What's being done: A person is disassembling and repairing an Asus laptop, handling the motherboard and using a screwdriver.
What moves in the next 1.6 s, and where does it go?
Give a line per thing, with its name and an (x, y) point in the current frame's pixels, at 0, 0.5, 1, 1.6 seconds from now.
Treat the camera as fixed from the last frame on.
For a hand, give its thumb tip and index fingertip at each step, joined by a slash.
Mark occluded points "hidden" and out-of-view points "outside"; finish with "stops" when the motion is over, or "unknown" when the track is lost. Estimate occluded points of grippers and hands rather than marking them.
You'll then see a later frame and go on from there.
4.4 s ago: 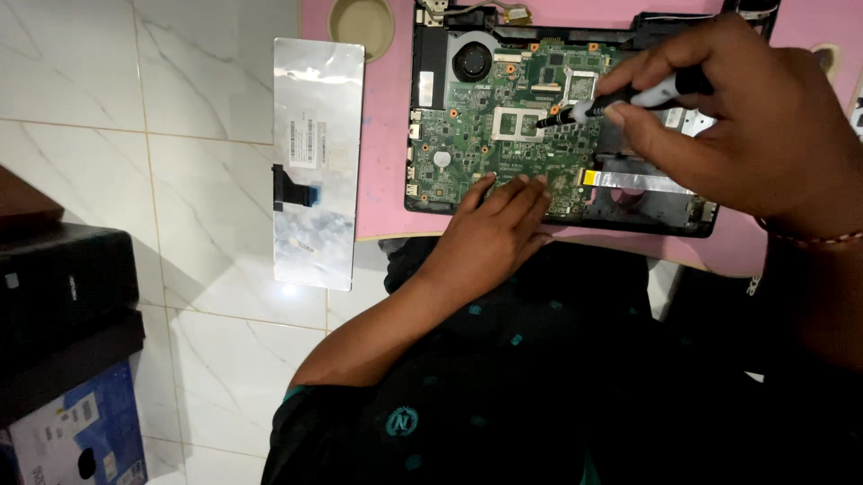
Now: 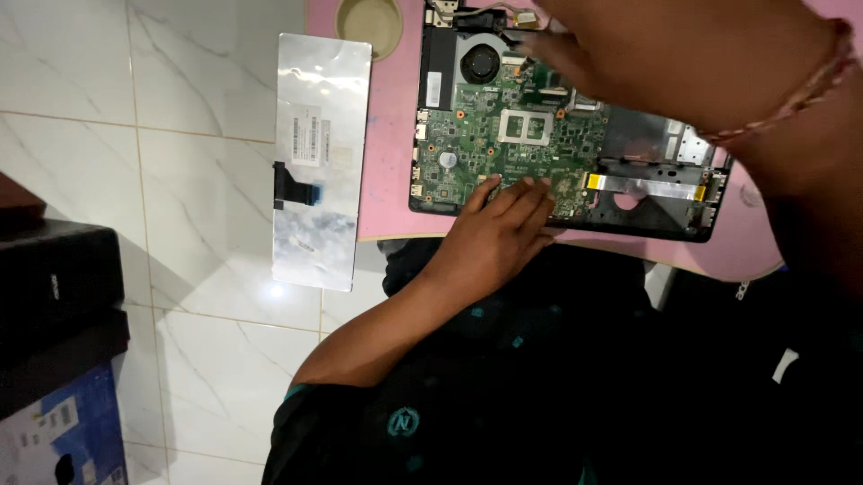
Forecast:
black and white screwdriver: hidden hidden (560, 25) (543, 51)

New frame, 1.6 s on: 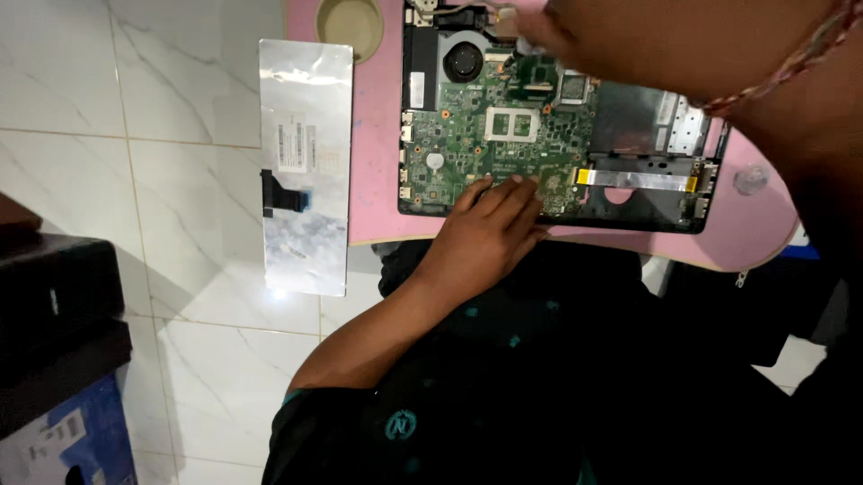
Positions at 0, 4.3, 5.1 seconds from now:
black and white screwdriver: (530, 44) (621, 28) (697, 101)
left hand: (547, 231)/(545, 197) (507, 254)/(493, 225) (350, 21)/(349, 10)
right hand: (705, 84)/(723, 55) (603, 51)/(613, 34) (748, 102)/(778, 100)

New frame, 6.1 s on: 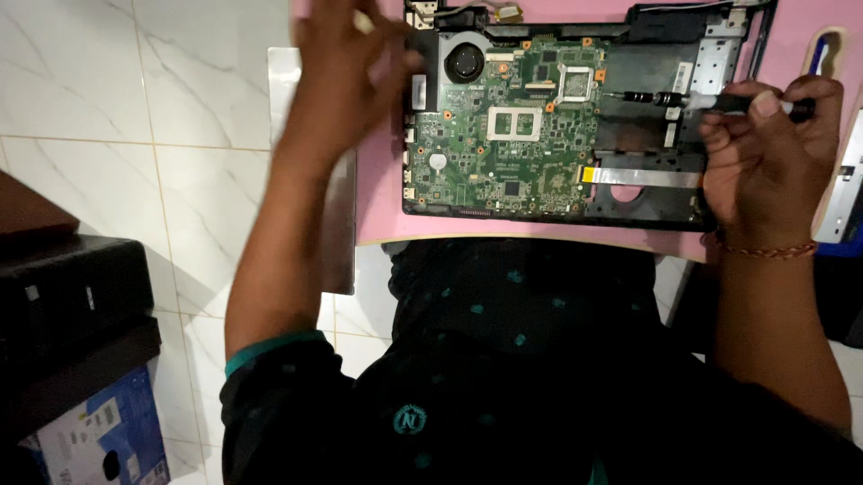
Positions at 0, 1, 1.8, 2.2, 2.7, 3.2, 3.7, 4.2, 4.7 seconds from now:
black and white screwdriver: (707, 101) (642, 177) (634, 190) (630, 192) (623, 205) (617, 204) (630, 204) (607, 203) (609, 212)
left hand: (419, 67)/(416, 39) (520, 153)/(528, 158) (518, 152)/(527, 157) (520, 153)/(529, 158) (518, 155)/(526, 161) (517, 161)/(527, 167) (528, 209)/(546, 194) (531, 218)/(539, 197) (539, 212)/(540, 207)
right hand: (760, 100)/(793, 98) (684, 191)/(729, 179) (674, 215)/(724, 211) (663, 222)/(706, 221) (659, 238)/(688, 243) (647, 239)/(658, 241) (661, 224)/(678, 195) (626, 229)/(618, 204) (635, 241)/(627, 217)

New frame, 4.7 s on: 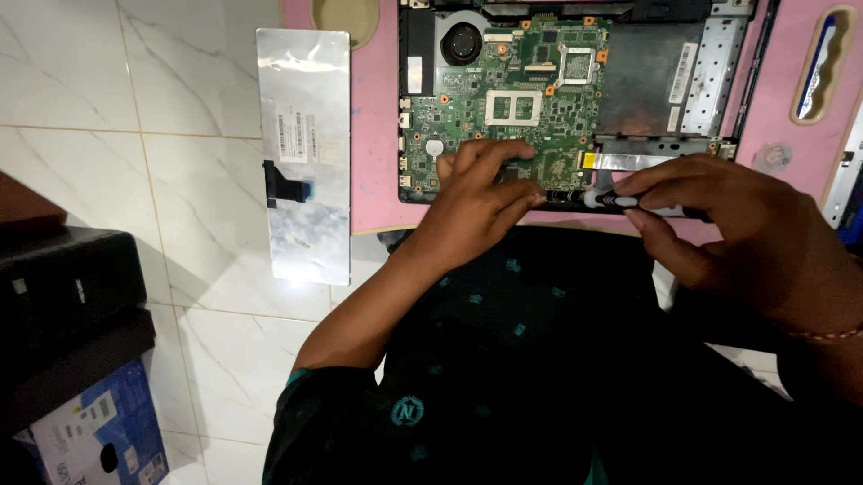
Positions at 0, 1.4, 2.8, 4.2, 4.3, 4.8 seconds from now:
black and white screwdriver: (611, 199) (592, 201) (556, 200) stops
left hand: (538, 201)/(539, 196) (541, 205)/(538, 196) (535, 213)/(534, 189) (356, 216)/(371, 219) (442, 168)/(438, 164) (496, 188)/(484, 151)
right hand: (637, 229)/(629, 205) (620, 231)/(606, 208) (586, 223)/(630, 215) (585, 224)/(607, 218) (581, 229)/(627, 218) (581, 232)/(609, 203)

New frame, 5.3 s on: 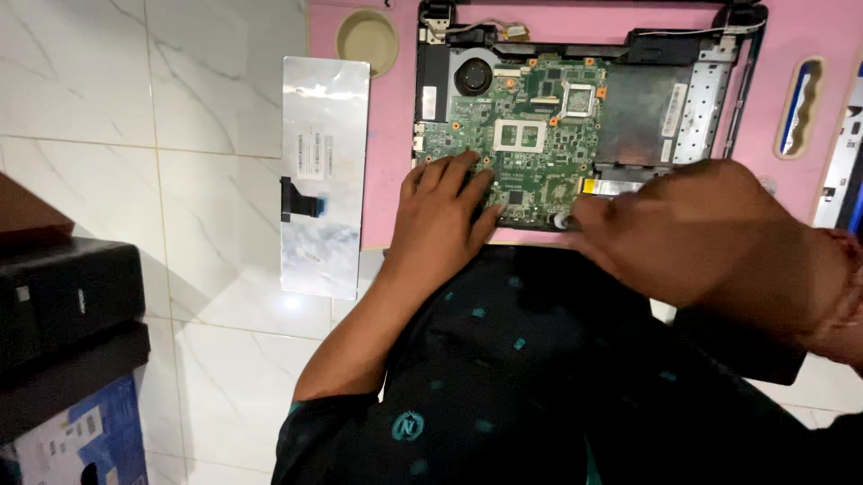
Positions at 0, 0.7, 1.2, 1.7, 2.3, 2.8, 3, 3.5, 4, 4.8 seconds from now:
right hand: (580, 244)/(619, 232) (574, 235)/(625, 236) (578, 243)/(609, 233) (579, 243)/(608, 226) (572, 236)/(615, 234) (573, 246)/(613, 232) (575, 244)/(608, 229) (573, 237)/(602, 226) (565, 252)/(594, 236) (528, 51)/(518, 19)

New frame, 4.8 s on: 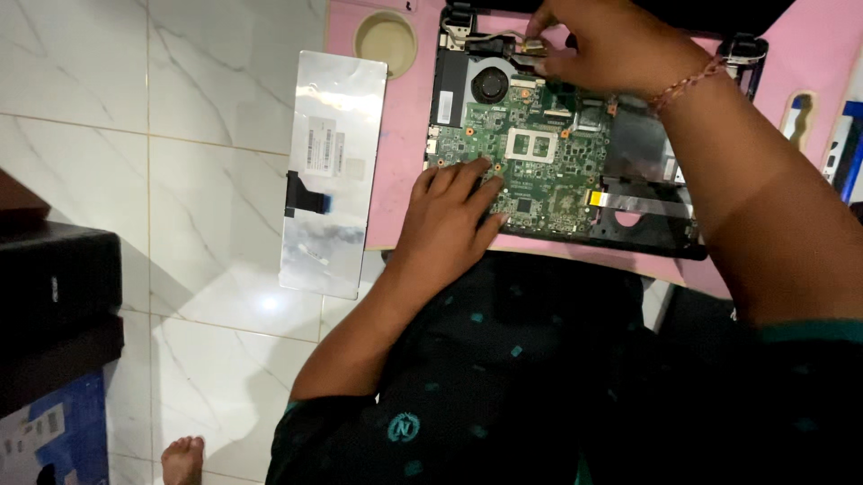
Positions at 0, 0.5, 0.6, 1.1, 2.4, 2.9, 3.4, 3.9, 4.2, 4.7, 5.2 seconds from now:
grey display cable with gold connector: (507, 35) (506, 36) (505, 38) (507, 53) (492, 57) (491, 56) (495, 56) (493, 57) (496, 57) (500, 56) (504, 56)
left hand: (502, 214)/(501, 180) (504, 216)/(501, 181) (504, 217)/(500, 180) (501, 214)/(498, 179) (454, 95)/(441, 38) (458, 98)/(445, 35) (462, 102)/(453, 46) (458, 108)/(474, 59) (460, 106)/(476, 59) (464, 105)/(510, 67) (467, 98)/(513, 70)
right hand: (542, 65)/(535, 34) (542, 56)/(541, 47) (540, 59)/(538, 44) (540, 70)/(532, 42) (523, 97)/(502, 55) (522, 95)/(501, 53) (528, 80)/(528, 74) (532, 88)/(513, 57) (531, 84)/(518, 67) (538, 83)/(540, 73) (534, 81)/(542, 66)

